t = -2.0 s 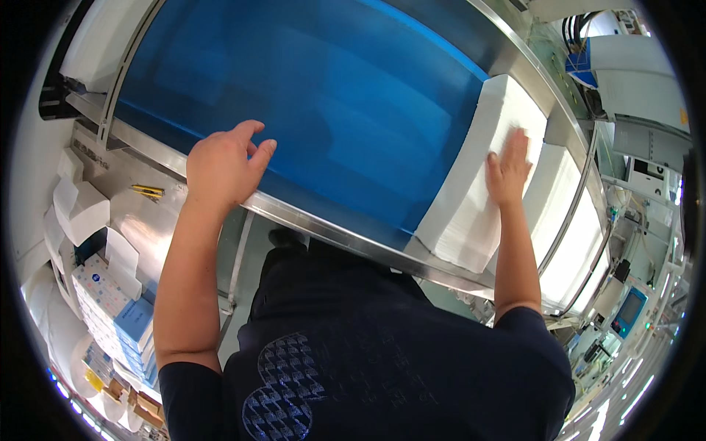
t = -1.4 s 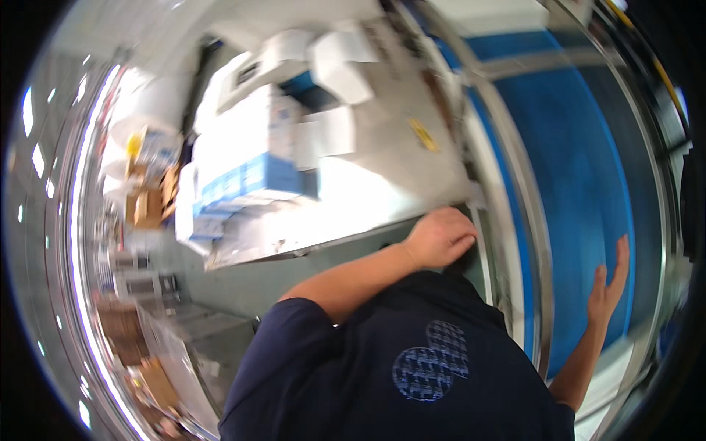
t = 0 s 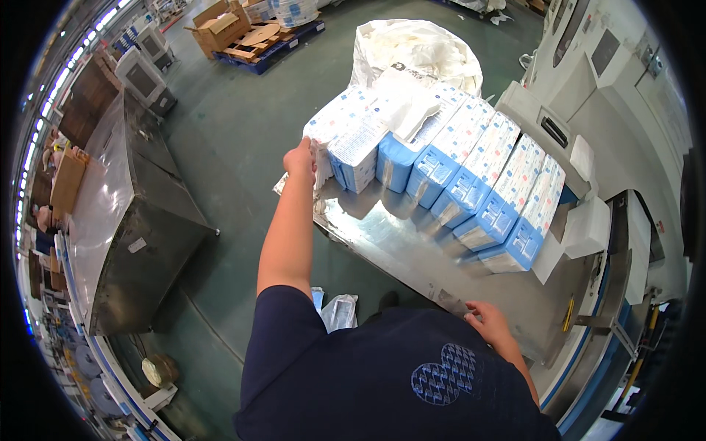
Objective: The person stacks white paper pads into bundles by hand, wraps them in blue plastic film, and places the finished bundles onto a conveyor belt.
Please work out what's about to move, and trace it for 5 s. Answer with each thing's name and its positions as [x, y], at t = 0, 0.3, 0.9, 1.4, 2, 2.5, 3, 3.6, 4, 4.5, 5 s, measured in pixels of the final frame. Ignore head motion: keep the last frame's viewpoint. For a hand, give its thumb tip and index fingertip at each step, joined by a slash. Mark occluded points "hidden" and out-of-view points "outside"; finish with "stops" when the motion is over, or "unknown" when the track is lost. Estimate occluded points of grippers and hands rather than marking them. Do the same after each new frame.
printed plastic tissue pack wrapper: [331, 119] [341, 112] [294, 104] [583, 329] [607, 334] [563, 348] [548, 345] [553, 338] [553, 330] [611, 318] [621, 325]
left hand: [308, 138]/[312, 148] [319, 129]/[318, 136] [236, 100]/[232, 112] [496, 307]/[490, 310] [517, 316]/[530, 306] [509, 311]/[522, 297] [498, 297]/[504, 281] [506, 291]/[506, 285] [497, 304]/[488, 297] [496, 309]/[504, 306] [532, 333]/[535, 324]
right hand: [467, 318]/[468, 304] [463, 315]/[464, 304] [470, 315]/[471, 302] [544, 328]/[538, 322] [534, 324]/[540, 310] [530, 297]/[530, 280] [512, 299]/[519, 272] [511, 271]/[512, 268] [521, 254]/[521, 253] [545, 317]/[557, 304] [546, 328]/[550, 330]

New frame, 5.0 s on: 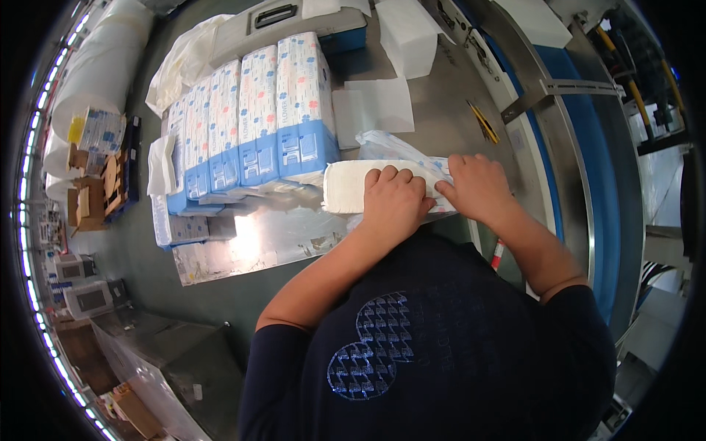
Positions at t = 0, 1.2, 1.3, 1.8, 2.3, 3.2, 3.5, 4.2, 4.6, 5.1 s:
printed plastic tissue pack wrapper: [414, 176] [411, 207] [410, 208] [430, 195] [438, 183] [262, 262] [263, 294] hidden hidden hidden
long stack of white folded paper: [381, 185] [381, 196] [380, 196] [404, 173] [407, 178] [255, 307] [227, 339] [437, 196] [420, 195] [420, 188]
left hand: [427, 204]/[417, 194] [279, 186]/[273, 188] [291, 198]/[289, 195] [361, 192]/[342, 171] [322, 183]/[337, 179] [211, 333]/[220, 317] [181, 355]/[192, 346] [348, 210]/[358, 214] [338, 184]/[345, 189] [368, 195]/[367, 198]
right hand: [445, 180]/[455, 176] [459, 165]/[456, 170] [459, 168]/[456, 172] [476, 178]/[478, 171] [480, 188]/[483, 176] [302, 272]/[284, 247] [273, 316]/[264, 302] [489, 206]/[490, 191] [486, 176]/[479, 172] [469, 165]/[468, 158]

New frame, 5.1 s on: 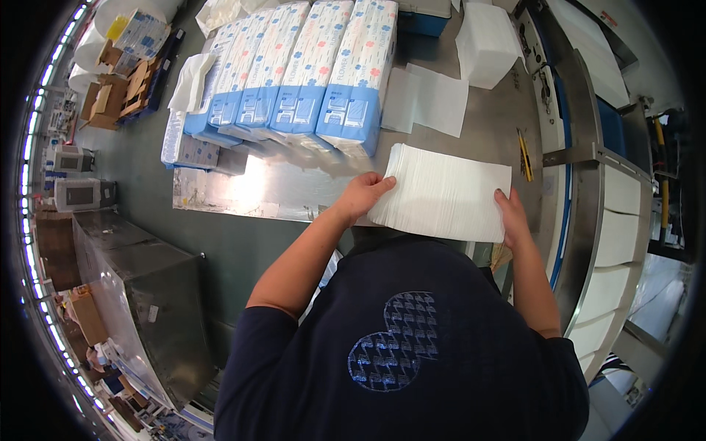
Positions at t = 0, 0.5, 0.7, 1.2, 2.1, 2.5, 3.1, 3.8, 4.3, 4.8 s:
long stack of white folded paper: [443, 194] [406, 198] [383, 189] [388, 187] [383, 185] [388, 178] [432, 148] [404, 170] [402, 183] [414, 188]
bunch of loose white paper sheets: hidden hidden hidden hidden [341, 202] [293, 201] [363, 172] [434, 63] stops
left hand: [392, 181]/[389, 183] [353, 213]/[346, 204] [339, 217]/[331, 207] [361, 217]/[347, 208] [344, 225]/[329, 208] [270, 223]/[267, 209] [340, 217]/[340, 197] [353, 205]/[346, 194] [368, 203]/[349, 173] [314, 160]/[339, 167]
right hand: [497, 191]/[498, 183] [453, 174]/[461, 157] [427, 147]/[433, 126] [402, 161]/[395, 144] [373, 246]/[367, 232] [371, 243]/[359, 224] [373, 166]/[379, 135] [457, 110]/[456, 129] [441, 191]/[457, 161] [511, 172]/[484, 170]

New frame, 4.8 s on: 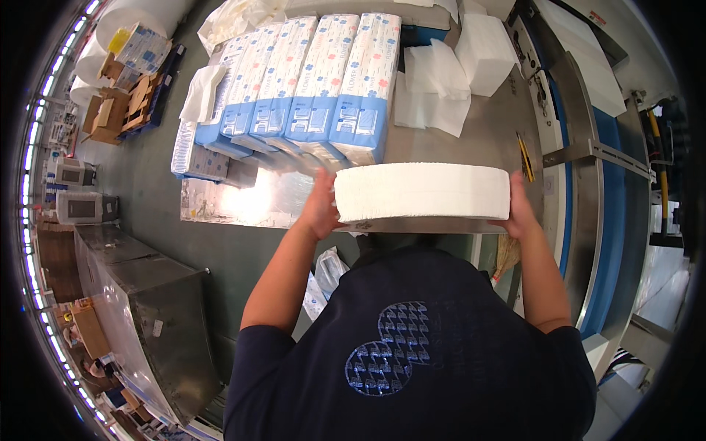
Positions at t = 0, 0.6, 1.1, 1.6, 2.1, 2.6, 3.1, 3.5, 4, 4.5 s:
long stack of white folded paper: [422, 193] [450, 200] [446, 185] [442, 186] [445, 182] [438, 185] [462, 178] [462, 177] [448, 187] [440, 188]
left hand: [325, 170]/[349, 176] [401, 176]/[385, 167] [427, 194]/[410, 154] [478, 201]/[473, 162] [513, 213]/[519, 179] [364, 173]/[349, 171] [421, 204]/[398, 153] [414, 157]/[401, 150] [412, 189]/[396, 158] [466, 195]/[458, 154]
right hand: [514, 172]/[488, 173] [506, 214]/[503, 206] [508, 195]/[493, 180] [503, 197]/[486, 185] [529, 197]/[499, 184] [494, 191]/[487, 189] [500, 212]/[525, 172] [526, 161]/[501, 169] [499, 203]/[495, 191] [505, 201]/[492, 188]

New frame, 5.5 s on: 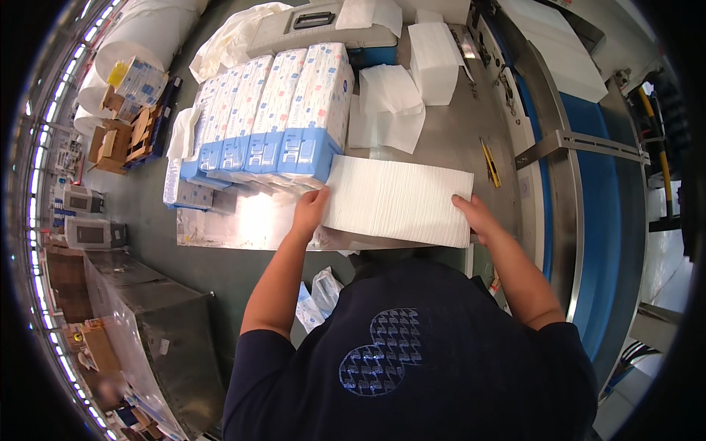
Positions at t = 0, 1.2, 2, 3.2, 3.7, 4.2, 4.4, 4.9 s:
long stack of white folded paper: [397, 202] [403, 186] [402, 180] [421, 176] [411, 193] [404, 179] stops
left hand: [332, 190]/[327, 193] [351, 177]/[326, 152] [484, 222]/[489, 177] [344, 138]/[366, 157] [356, 169]/[352, 170] [356, 196]/[329, 169] [348, 174]/[318, 147] [432, 176]/[415, 132]
right hand: [452, 199]/[452, 197] [494, 190]/[462, 186] [502, 190]/[470, 178] [486, 154]/[463, 177] [470, 183]/[466, 183] [447, 217]/[471, 180] stops

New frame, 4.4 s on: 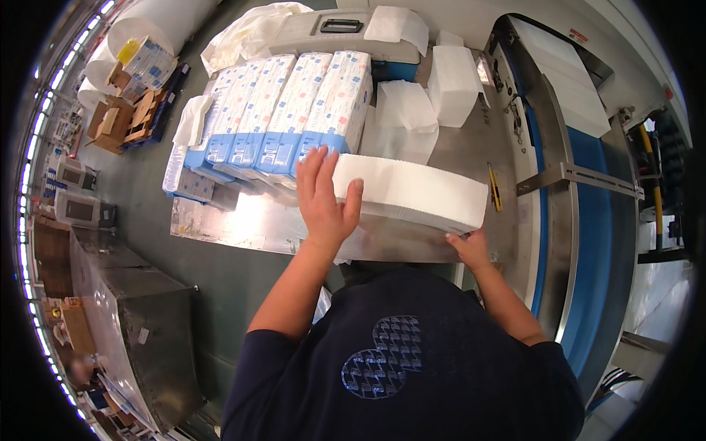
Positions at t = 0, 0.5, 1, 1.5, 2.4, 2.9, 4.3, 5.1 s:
long stack of white folded paper: [408, 193] [406, 195] [397, 184] [407, 194] [406, 222] [389, 212] stops
left hand: [363, 184]/[338, 153] [442, 194]/[431, 150] [480, 219]/[484, 186] [315, 190]/[323, 187] [353, 212]/[341, 189] [459, 262]/[462, 234] [452, 260]/[453, 238] [452, 259]/[452, 238]
right hand: [447, 235]/[471, 203] [444, 236]/[470, 199] [440, 235]/[453, 204] [492, 204]/[473, 205] [460, 232]/[461, 217] [482, 204]/[460, 209] [457, 68]/[471, 63] [447, 77]/[454, 78]

